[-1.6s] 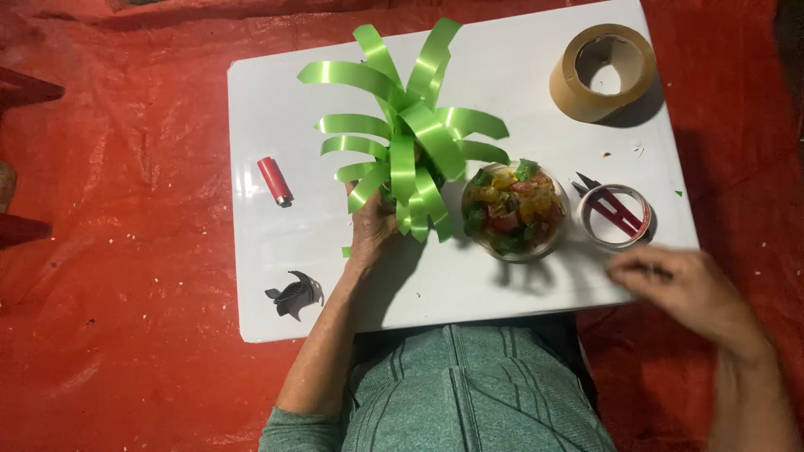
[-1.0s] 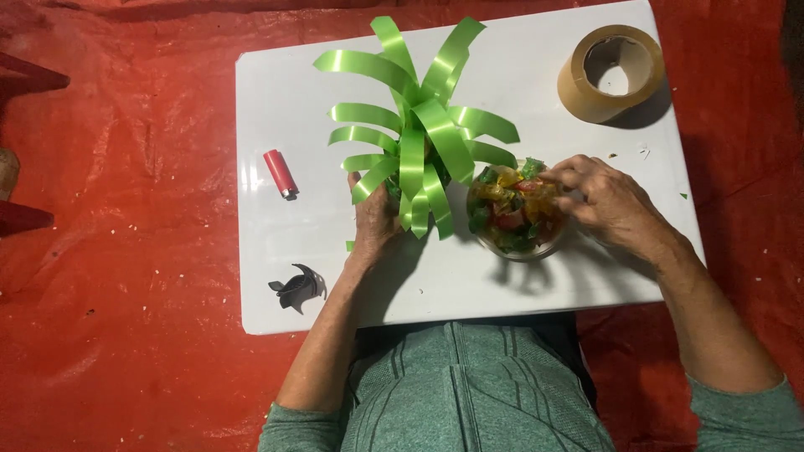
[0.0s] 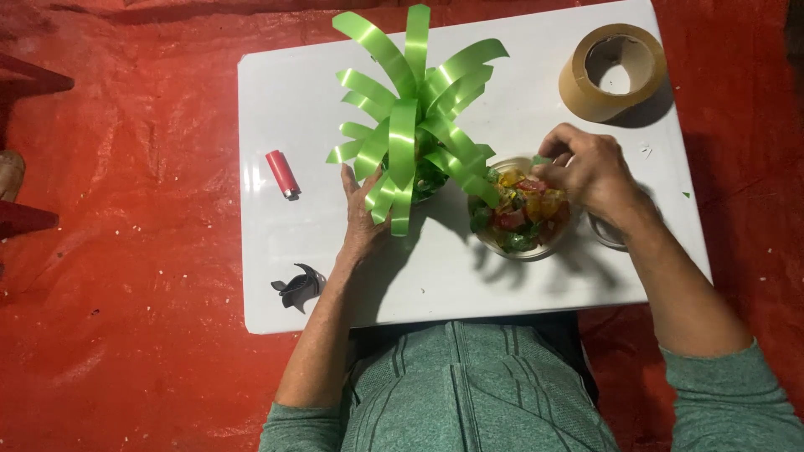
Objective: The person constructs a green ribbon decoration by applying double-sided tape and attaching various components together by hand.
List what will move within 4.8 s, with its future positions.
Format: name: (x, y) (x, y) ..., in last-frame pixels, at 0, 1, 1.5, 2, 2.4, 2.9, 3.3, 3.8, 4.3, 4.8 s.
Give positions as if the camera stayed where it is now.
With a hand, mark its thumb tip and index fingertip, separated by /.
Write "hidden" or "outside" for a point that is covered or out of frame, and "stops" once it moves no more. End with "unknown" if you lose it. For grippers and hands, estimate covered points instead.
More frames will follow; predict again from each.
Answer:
green wrapped candy: (541, 161) (445, 220) (424, 220) (427, 211) (422, 209) (421, 207) hidden hidden hidden hidden
left hand: (399, 197)/(392, 177) (422, 204)/(356, 158) (422, 209)/(380, 152) (413, 214)/(390, 173) (414, 214)/(381, 156) (419, 212)/(383, 151) (419, 212)/(402, 175) (403, 202)/(391, 168) (418, 211)/(384, 158) (428, 205)/(397, 156)
right hand: (535, 173)/(542, 154) (449, 226)/(453, 210) (425, 224)/(427, 218) (430, 213)/(429, 220) (425, 208)/(422, 215) (422, 206)/(419, 210) (425, 205)/(421, 208) (430, 212)/(437, 198) (454, 241)/(456, 225) (571, 210)/(575, 184)

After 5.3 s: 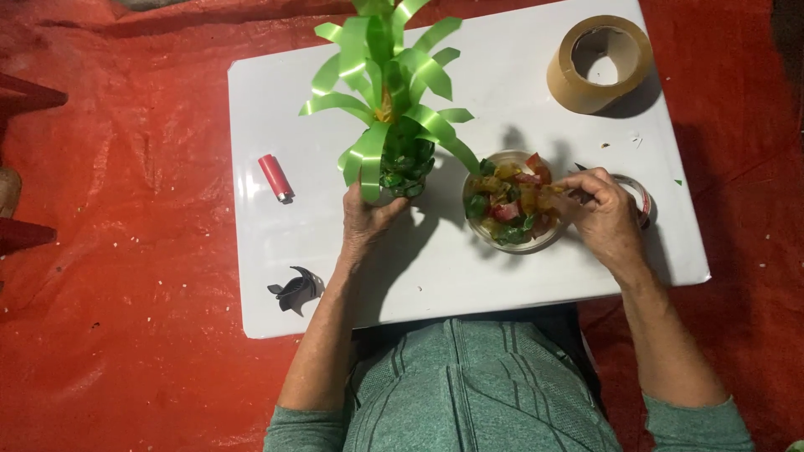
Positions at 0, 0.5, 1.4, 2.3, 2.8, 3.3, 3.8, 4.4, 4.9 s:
green ribbon pineapple decoration: (392, 110) (379, 110) (358, 108) (348, 108) (353, 111) (355, 111) stops
yellow wrapped candy: (550, 193) (557, 189) (429, 193) (451, 190) (438, 192) (429, 194) (426, 194) stops
left hand: (412, 200)/(382, 167) (406, 195)/(370, 154) (415, 200)/(368, 134) (403, 198)/(350, 133) (408, 200)/(357, 133) stops
right hand: (552, 200)/(556, 185) (565, 187)/(568, 169) (437, 204)/(437, 204) (481, 190)/(467, 185) (439, 199)/(444, 191) (432, 200)/(437, 194) (431, 200)/(435, 191) stops

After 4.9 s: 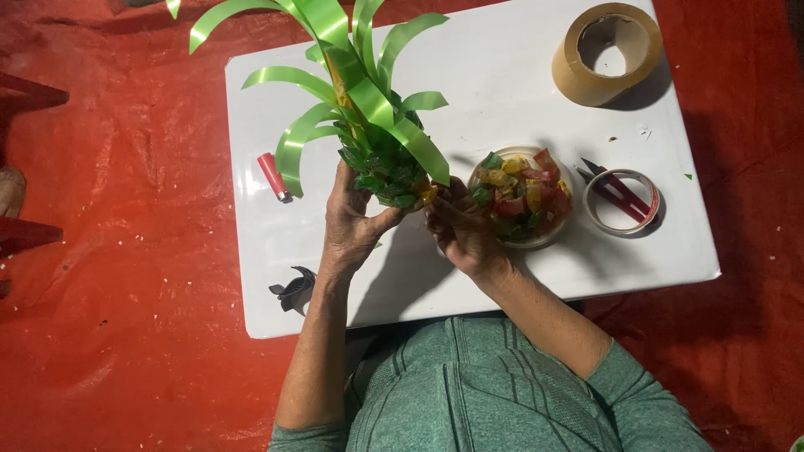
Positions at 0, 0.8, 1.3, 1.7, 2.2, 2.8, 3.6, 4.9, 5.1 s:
green ribbon pineapple decoration: (362, 112) (354, 114) (359, 114) (342, 119) (351, 121) (352, 126) (358, 136) (392, 127) (426, 125)
yellow wrapped candy: (427, 195) (420, 194) (420, 194) (407, 197) (415, 205) (414, 219) (414, 227) hidden hidden
yellow wrapped candy: hidden (535, 198) (535, 198) (535, 198) (541, 198) (476, 205) (432, 214) (436, 199) hidden
left hand: (412, 205)/(359, 135) (406, 203)/(344, 136) (411, 201)/(343, 133) (396, 204)/(342, 134) (395, 211)/(371, 151) (394, 236)/(376, 173) (390, 234)/(380, 187) (409, 221)/(398, 157) (422, 214)/(407, 139)
right hand: (431, 200)/(439, 185) (429, 204)/(432, 197) (437, 207)/(431, 196) (532, 181)/(529, 171) (546, 202)/(539, 190) (478, 212)/(468, 198) (437, 214)/(429, 205) (449, 200)/(482, 123) (458, 195)/(470, 126)

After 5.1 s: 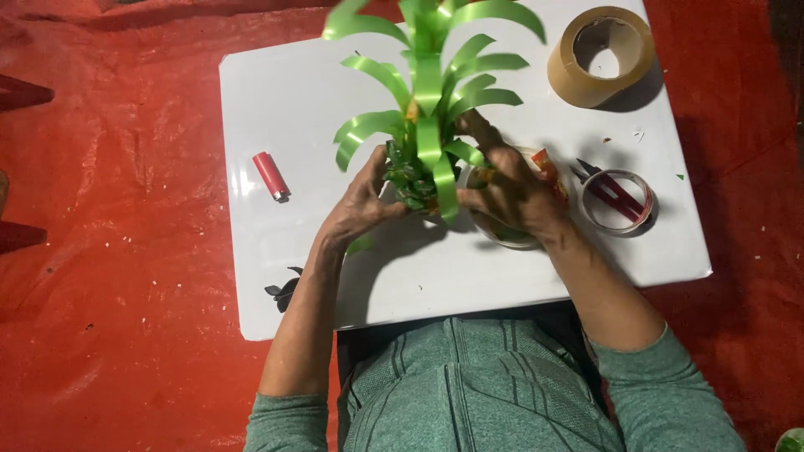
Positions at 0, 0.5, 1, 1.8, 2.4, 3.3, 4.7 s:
green ribbon pineapple decoration: (423, 123) (421, 126) (419, 139) (424, 139) (421, 138) (411, 130) (414, 128)
yellow wrapped candy: hidden hidden hidden hidden hidden (512, 166) (536, 158)
left hand: (420, 212)/(404, 137) (407, 204)/(400, 130) (413, 224)/(374, 170) (423, 217)/(401, 182) (425, 219)/(393, 187) (423, 205)/(390, 170) (420, 208)/(391, 182)
right hand: (455, 193)/(467, 124) (461, 199)/(459, 182) (429, 214)/(460, 142) (443, 206)/(437, 192) (515, 162)/(527, 138) (520, 169)/(525, 166) (533, 166)/(534, 155)

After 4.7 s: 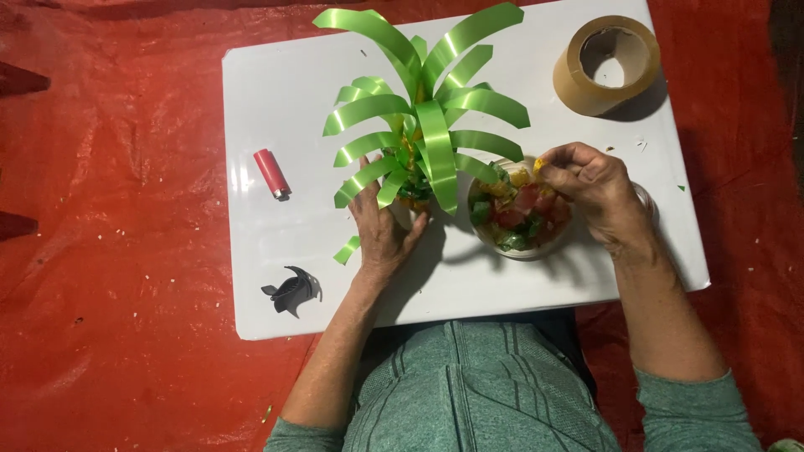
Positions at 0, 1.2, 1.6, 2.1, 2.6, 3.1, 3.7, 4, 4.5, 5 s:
yellow wrapped candy: (540, 164) (617, 158) (563, 179) (525, 201) hidden hidden hidden hidden hidden hidden
left hand: (421, 211)/(392, 184) (519, 216)/(519, 204) (538, 222)/(537, 205) (473, 242)/(456, 240) (431, 215)/(372, 176) (431, 220)/(394, 176) (426, 214)/(410, 216) (421, 212)/(388, 175) (421, 212)/(382, 169) (423, 209)/(378, 167)
right hand: (537, 173)/(538, 161) (614, 165)/(620, 151) (574, 185)/(577, 180) (530, 212)/(537, 203) (466, 188)/(475, 195) (445, 203)/(463, 193) (450, 204)/(463, 197) (453, 200)/(456, 199) (451, 201)/(450, 196) (440, 195)/(442, 192)

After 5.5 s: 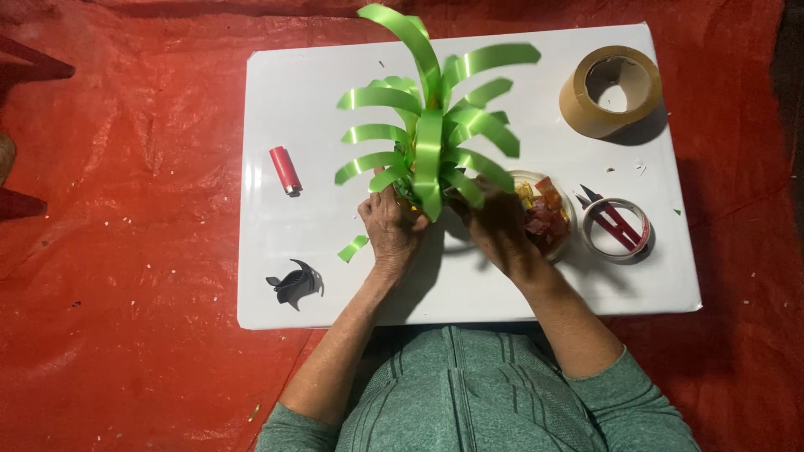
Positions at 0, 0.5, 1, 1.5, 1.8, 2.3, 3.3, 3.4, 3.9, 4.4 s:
left hand: (420, 215)/(388, 171) (416, 209)/(395, 186) (423, 218)/(393, 180) (423, 215)/(397, 183) (423, 213)/(402, 208) (419, 211)/(394, 170) (422, 215)/(378, 165) (423, 218)/(368, 172) (416, 214)/(378, 177) (403, 207)/(376, 167)
right hand: (448, 190)/(456, 191) (438, 195)/(449, 195) (447, 203)/(452, 194) (444, 199)/(448, 197) (447, 201)/(453, 201) (445, 193)/(464, 170) (431, 201)/(444, 156) (434, 198)/(445, 147) (464, 185)/(474, 155) (453, 194)/(441, 172)

